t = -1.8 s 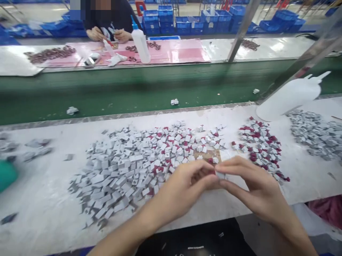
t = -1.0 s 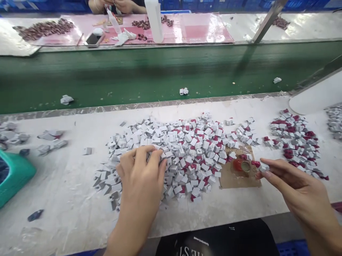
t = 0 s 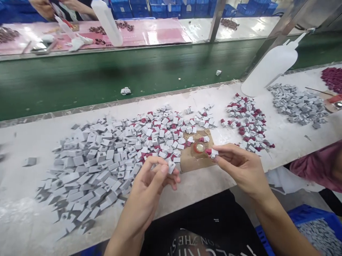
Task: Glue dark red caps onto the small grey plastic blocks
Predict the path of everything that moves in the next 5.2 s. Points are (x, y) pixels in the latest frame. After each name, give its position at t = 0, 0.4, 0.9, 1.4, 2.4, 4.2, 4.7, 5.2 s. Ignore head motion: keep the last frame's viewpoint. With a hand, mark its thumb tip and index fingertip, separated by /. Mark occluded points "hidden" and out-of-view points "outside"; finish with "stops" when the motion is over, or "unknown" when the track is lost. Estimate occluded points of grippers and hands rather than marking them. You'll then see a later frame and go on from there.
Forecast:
grey piece with dark red cap: (212, 153) (206, 144) (211, 142) (216, 144) (245, 177) (158, 79) stops
small grey block: (170, 166) (190, 154) (199, 145) (208, 144) (237, 176) (154, 82) stops
grey piece with dark red cap: hidden hidden hidden hidden hidden (217, 130) (222, 142) (214, 145)
left hand: (172, 161)/(168, 168) (191, 160)/(191, 160) (199, 152)/(198, 150) (207, 150)/(206, 146) (223, 167)/(221, 161) (113, 122)/(112, 127) unknown
right hand: (213, 155)/(212, 148) (209, 149)/(206, 144) (212, 150)/(209, 142) (212, 151)/(210, 143) (222, 169)/(220, 163) (219, 133)/(215, 128) (224, 144)/(221, 144) (219, 148)/(215, 143)

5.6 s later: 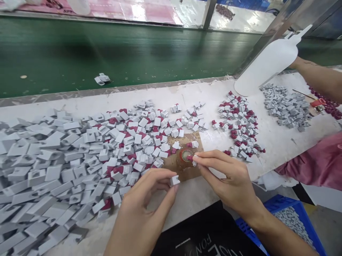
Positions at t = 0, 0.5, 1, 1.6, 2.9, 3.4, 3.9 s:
grey piece with dark red cap: (194, 160) (203, 165) (204, 170) (229, 193) (155, 76) (149, 72) (42, 80)
small grey block: (175, 180) (186, 165) (194, 168) (213, 187) hidden hidden (33, 83)
grey piece with dark red cap: (215, 124) (215, 124) (215, 124) (215, 124) (214, 125) (218, 126) (218, 156)
left hand: (175, 184)/(177, 179) (192, 162)/(191, 157) (196, 168)/(197, 163) (200, 182)/(210, 181) (151, 83)/(151, 79) (154, 76)/(148, 69) (60, 155)/(73, 144)
right hand: (199, 164)/(187, 161) (202, 164)/(201, 156) (200, 170)/(199, 165) (212, 187)/(214, 182) (213, 127)/(210, 124) (220, 128)/(216, 123) (222, 161)/(218, 150)

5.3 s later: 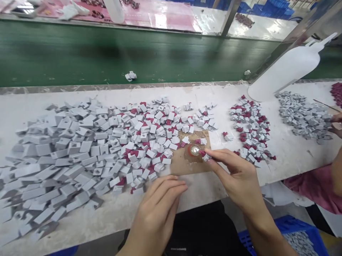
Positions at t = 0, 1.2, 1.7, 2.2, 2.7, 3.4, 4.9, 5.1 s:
grey piece with dark red cap: (204, 155) (210, 154) (207, 160) (179, 82) (166, 79) (132, 71) stops
small grey block: hidden (202, 161) (207, 161) hidden hidden (129, 62) stops
grey piece with dark red cap: (247, 73) (247, 73) (247, 73) (247, 73) (208, 52) (184, 172) (200, 150) (202, 150)
small grey block: hidden hidden hidden hidden hidden hidden (182, 182) (184, 171)
left hand: (174, 192)/(189, 191) (203, 158)/(199, 152) (208, 163)/(206, 157) (180, 83)/(175, 87) unknown
right hand: (207, 160)/(202, 151) (210, 157)/(208, 147) (204, 162)/(202, 154) (216, 86)/(214, 79) (204, 69)/(202, 67) (200, 173)/(196, 163) (207, 155)/(200, 152) (207, 154)/(200, 152)

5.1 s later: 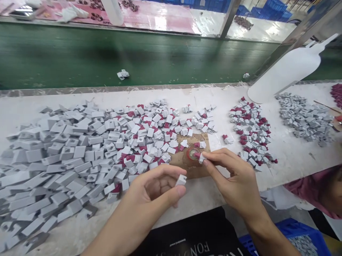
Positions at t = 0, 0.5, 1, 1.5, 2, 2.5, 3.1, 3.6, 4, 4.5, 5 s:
grey piece with dark red cap: (200, 157) (208, 159) (206, 163) (170, 78) (166, 75) (106, 74) stops
small grey block: (181, 181) (194, 157) (199, 161) (166, 132) (133, 104) (100, 75) stops
grey piece with dark red cap: (246, 75) (246, 75) (246, 75) (227, 72) (208, 71) (196, 105) (174, 192) (199, 175) (205, 167) (200, 160) (199, 160)
small grey block: hidden hidden hidden hidden hidden hidden hidden hidden (89, 154) (152, 166) (175, 172)
left hand: (188, 182)/(185, 177) (204, 159)/(201, 155) (205, 163)/(205, 159) (168, 80)/(168, 79) (167, 67)/(161, 68) (197, 108)/(199, 111) (172, 188)/(183, 185) (72, 158)/(71, 149) (88, 158)/(90, 150) (157, 170)/(152, 162) (180, 175)/(177, 168)
right hand: (206, 159)/(199, 157) (211, 160)/(206, 153) (206, 164)/(202, 158) (223, 79)/(222, 75) (204, 74)/(204, 69) (209, 120)/(192, 113) (187, 190)/(181, 183) (205, 177)/(203, 170) (207, 169)/(206, 165) (207, 163)/(199, 160) (207, 162)/(198, 158)

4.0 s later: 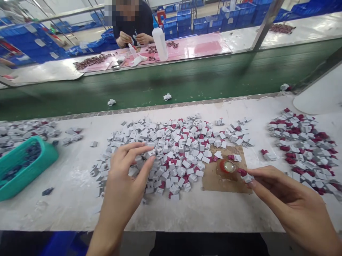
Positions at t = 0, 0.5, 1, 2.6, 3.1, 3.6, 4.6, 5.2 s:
grey piece with dark red cap: (245, 176) (240, 169) (237, 168) (244, 165) (205, 91) (195, 95) (158, 109) (158, 109)
small grey block: (151, 152) (195, 168) (216, 175) (232, 163) hidden hidden (154, 110) (154, 110)
grey piece with dark red cap: (285, 87) (285, 87) (285, 87) (285, 87) (227, 91) (234, 87) (250, 179) (250, 175)
left hand: (152, 155)/(152, 150) (198, 172)/(192, 165) (219, 180)/(215, 173) (235, 168)/(237, 166) (206, 92)/(203, 92) (212, 95)/(216, 86) (147, 152)/(151, 150) (153, 151)/(152, 150)
right hand: (245, 180)/(244, 175) (245, 173)/(236, 169) (245, 173)/(234, 167) (241, 172)/(234, 163) (221, 89)/(222, 85) (228, 87)/(231, 87) (255, 184)/(253, 176) (253, 178)/(250, 173)

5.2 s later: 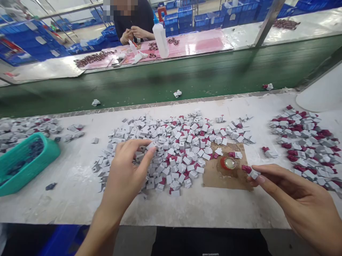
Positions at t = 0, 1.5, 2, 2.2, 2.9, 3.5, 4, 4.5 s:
grey piece with dark red cap: (251, 171) (248, 169) (245, 166) (242, 166) (238, 162) (249, 161) (256, 164) (252, 165)
small grey block: hidden hidden (184, 170) (216, 195) (212, 194) (215, 196) (226, 160) (228, 162)
left hand: (154, 148)/(153, 146) (148, 143)/(149, 140) (185, 174)/(184, 171) (207, 196)/(219, 197) (208, 199)/(216, 201) (214, 196)/(222, 197) (234, 167)/(232, 158) (235, 167)/(243, 162)
right hand: (254, 174)/(251, 169) (251, 172)/(249, 166) (249, 171)/(245, 164) (247, 171)/(241, 163) (243, 165)/(237, 161) (248, 163)/(246, 158) (253, 167)/(247, 159) (246, 166)/(241, 160)

